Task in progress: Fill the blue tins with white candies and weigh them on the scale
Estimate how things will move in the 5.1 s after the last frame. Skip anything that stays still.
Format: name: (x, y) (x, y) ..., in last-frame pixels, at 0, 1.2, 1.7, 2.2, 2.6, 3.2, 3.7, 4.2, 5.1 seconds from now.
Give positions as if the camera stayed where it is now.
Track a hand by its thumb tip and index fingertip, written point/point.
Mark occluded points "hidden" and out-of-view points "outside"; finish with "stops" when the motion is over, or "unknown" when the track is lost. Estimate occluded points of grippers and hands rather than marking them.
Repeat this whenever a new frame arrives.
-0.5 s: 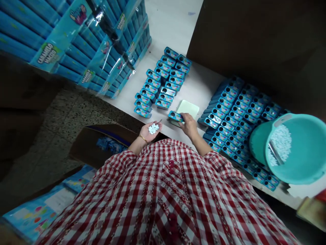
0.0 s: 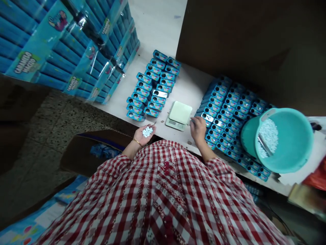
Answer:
blue candy tin: hidden (209, 145) (184, 116) (180, 115) (181, 115) (170, 116) (179, 117) (181, 116) (183, 114)
handful of white candies: hidden hidden hidden hidden hidden hidden (166, 116) (167, 116) (159, 135)
left hand: (147, 126)/(150, 124) (308, 113)/(319, 128) (168, 112)/(175, 112) (143, 119)/(149, 117) (141, 117)/(149, 116) (164, 109)/(170, 108) (168, 109)/(170, 109) (169, 110)/(171, 110) (161, 129)/(166, 128)
right hand: (191, 121)/(189, 118) (209, 149)/(210, 142) (187, 121)/(188, 116) (190, 123)/(197, 114) (182, 122)/(188, 113) (170, 123)/(163, 119) (181, 121)/(176, 113) (185, 121)/(185, 113) (162, 140)/(159, 135)

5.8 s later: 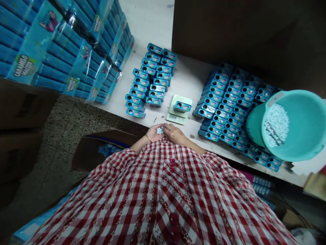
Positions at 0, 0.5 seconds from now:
right hand: (165, 132)/(162, 131) (185, 113)/(194, 104)

